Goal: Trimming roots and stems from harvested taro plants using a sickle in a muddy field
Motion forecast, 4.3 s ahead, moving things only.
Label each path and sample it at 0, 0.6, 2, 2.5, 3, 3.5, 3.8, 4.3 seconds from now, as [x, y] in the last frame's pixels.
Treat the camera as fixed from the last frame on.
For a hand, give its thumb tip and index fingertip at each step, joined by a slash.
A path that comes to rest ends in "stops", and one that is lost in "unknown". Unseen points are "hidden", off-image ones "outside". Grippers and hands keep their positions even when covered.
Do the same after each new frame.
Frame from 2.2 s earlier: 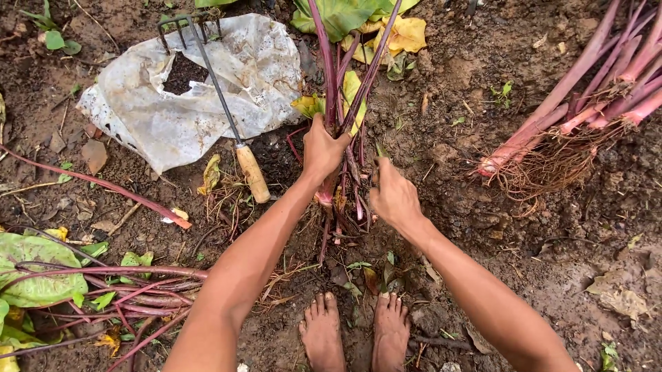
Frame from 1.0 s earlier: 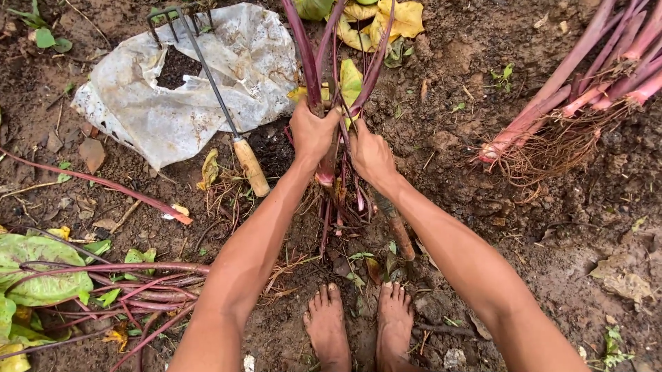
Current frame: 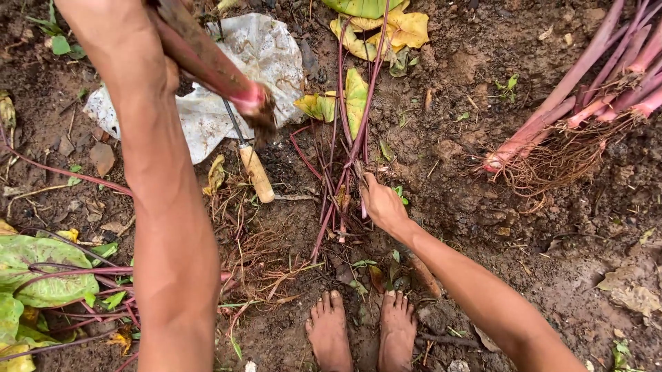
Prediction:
sickle with wooden handle: [379, 209] [397, 173] [396, 179] stops
thick-stemmed taro plant: [186, 41] [330, 120] [349, 142] [349, 106] [357, 105] [344, 104] stops
left hand: [203, 6]/outside [354, 166]/[344, 150] [331, 74]/[335, 78] [359, 162]/[352, 152] [352, 136]/[351, 137] [335, 151]/[335, 147] [325, 164]/[335, 166] [325, 169]/[329, 156]
right hand: [365, 196]/[364, 188] [381, 163]/[385, 145] [371, 171]/[369, 163] [365, 143]/[367, 127] [361, 150]/[358, 142] [345, 146]/[340, 151] [344, 151]/[341, 151] [354, 144]/[353, 143]

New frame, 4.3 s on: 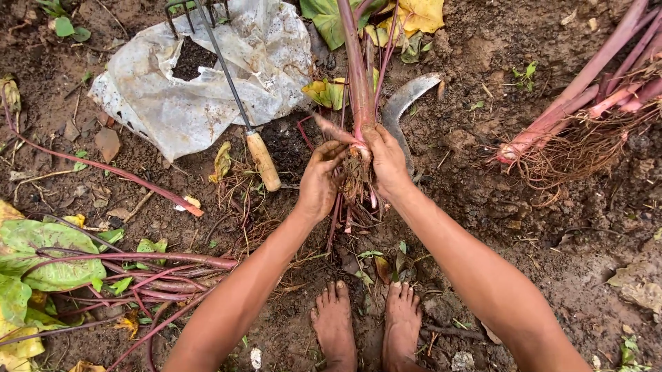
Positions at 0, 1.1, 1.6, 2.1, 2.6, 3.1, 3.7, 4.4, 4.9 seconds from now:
sickle with wooden handle: [408, 167] [408, 167] [408, 167] [404, 162] [393, 165] [391, 164] [427, 124] [385, 193] [364, 169]
thick-stemmed taro plant: [360, 85] [322, 64] [355, 79] [388, 98] [349, 73] [340, 85] [340, 74] [380, 95] [363, 80]
left hand: [336, 154]/[339, 141] [332, 138]/[318, 131] [344, 159]/[320, 146] [350, 168]/[326, 156] [324, 153]/[304, 147] [316, 169]/[299, 167] [310, 164]/[297, 156] [312, 168]/[330, 172] [320, 183]/[310, 164]
right hand: [366, 128]/[364, 127] [360, 187]/[356, 183] [346, 137]/[357, 124] [400, 158]/[408, 141] [390, 152]/[397, 135] [381, 156]/[393, 124] [425, 117]/[413, 105] [376, 192]/[379, 180] [372, 190]/[372, 168]

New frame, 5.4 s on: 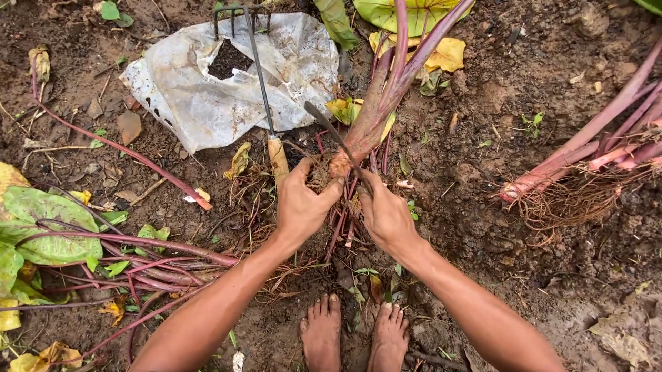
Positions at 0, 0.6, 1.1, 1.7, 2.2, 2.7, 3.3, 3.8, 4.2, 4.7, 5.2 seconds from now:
sickle with wooden handle: [362, 178] [398, 181] [404, 193] stops
thick-stemmed taro plant: [383, 103] [400, 115] [424, 128] [409, 133] [401, 138] [389, 134] [421, 154] [661, 94] outside outside outside
bundle of trimmed taro stalks: [613, 132] [613, 132] [613, 132] [613, 132] [613, 132] [613, 132] [613, 132] [613, 132] [613, 132] [613, 132] [637, 130]
left hand: [339, 185]/[308, 162] [356, 184]/[336, 176] [379, 194]/[354, 179] [361, 193]/[344, 181] [353, 208]/[338, 191] [347, 192]/[337, 186] [359, 211]/[354, 211] [370, 223]/[373, 226] [560, 178]/[540, 124] outside [628, 143]/[614, 122]
right hand: [365, 199]/[362, 178] [396, 169]/[397, 154] [382, 180]/[389, 174] [411, 174]/[420, 173] [364, 184]/[362, 185] [344, 206]/[341, 201] [383, 192]/[385, 191] [447, 154]/[455, 136] [629, 94]/[644, 98] outside [648, 118]/outside

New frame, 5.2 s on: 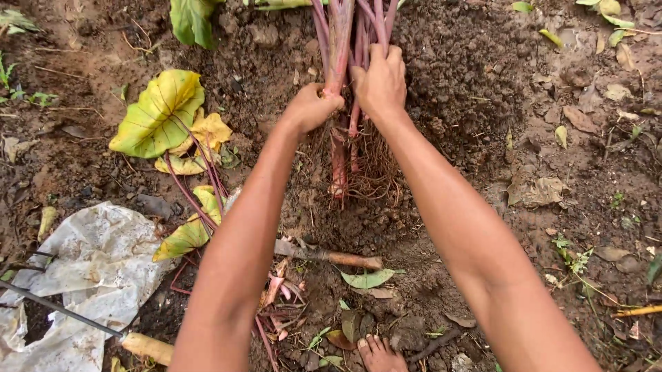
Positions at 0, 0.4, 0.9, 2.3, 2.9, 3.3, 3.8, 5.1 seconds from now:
thick-stemmed taro plant: [339, 46] [343, 35] [362, 78] hidden hidden hidden [365, 112] [365, 112]
slender leafy taro plant: outside outside outside outside outside outside [79, 286] [215, 242]
bundle of trimmed taro stalks: [367, 67] [371, 61] [371, 87] hidden hidden [403, 64] stops
left hand: [340, 108]/[330, 93] [359, 92]/[341, 87] [369, 147]/[352, 135] outside outside outside outside [250, 265]/[239, 251]
right hand: [350, 68]/[371, 47] [365, 95]/[376, 59] [377, 120]/[403, 82] outside outside outside [28, 282]/[25, 272] [230, 261]/[227, 250]

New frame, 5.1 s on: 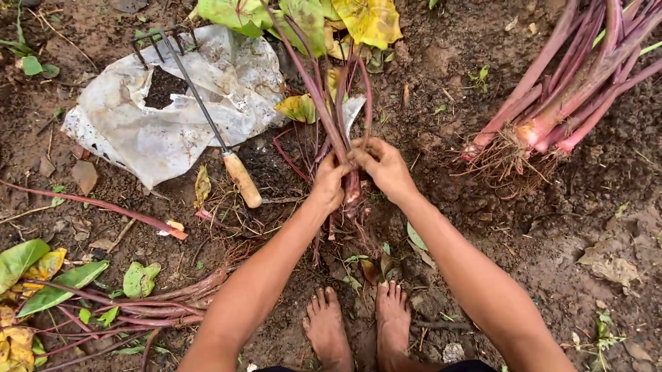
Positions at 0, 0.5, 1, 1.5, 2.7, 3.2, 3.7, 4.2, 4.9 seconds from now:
slender leafy taro plant: [331, 124] [322, 87] [289, 70] [253, 55] [309, 104] [284, 106] [302, 90] [298, 106] [282, 94]
thin curved reddish stalk: [368, 109] [377, 108] [398, 118] [417, 151] hidden hidden hidden hidden hidden
left hand: [355, 162]/[344, 146] [338, 111]/[324, 94] [306, 83]/[290, 69] [257, 62]/[249, 51] [323, 122]/[313, 106] [285, 117]/[299, 93] [317, 94]/[328, 88] [329, 135]/[327, 129] [310, 113]/[303, 106]
right hand: [360, 146]/[358, 136] [379, 140]/[367, 141] [397, 150]/[388, 150] [404, 178]/[404, 174] [352, 154]/[353, 149] [351, 191]/[350, 188] [344, 155]/[346, 147] [358, 152]/[356, 153] [364, 178]/[362, 174]

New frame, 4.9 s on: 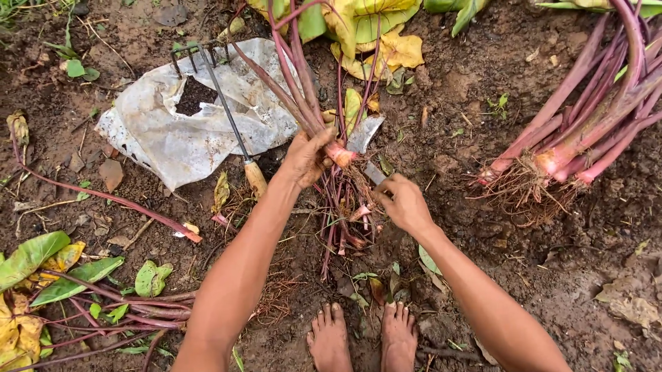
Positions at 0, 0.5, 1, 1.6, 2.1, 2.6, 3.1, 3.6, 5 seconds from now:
sickle with wooden handle: [384, 184] [384, 184] [384, 184] [384, 184] [384, 184] [383, 181] [421, 196] [402, 203] [380, 191]
slender leafy taro plant: [307, 109] [316, 113] [301, 109] [315, 130] [296, 126] [291, 123] [297, 121] [309, 123] [309, 117]
left hand: [331, 128]/[325, 121] [330, 129]/[334, 126] [293, 120]/[321, 121] [338, 169]/[319, 157] [328, 164]/[314, 150] [324, 164]/[310, 153] [315, 150]/[310, 142] [331, 146]/[323, 138] [346, 133]/[337, 130]
right hand: [380, 195]/[377, 190] [359, 173]/[361, 168] [366, 220]/[357, 220] [336, 127]/[338, 124] [390, 132]/[383, 131] [384, 194]/[390, 173] [413, 190]/[419, 182] [399, 202]/[392, 198] [374, 182]/[368, 177]

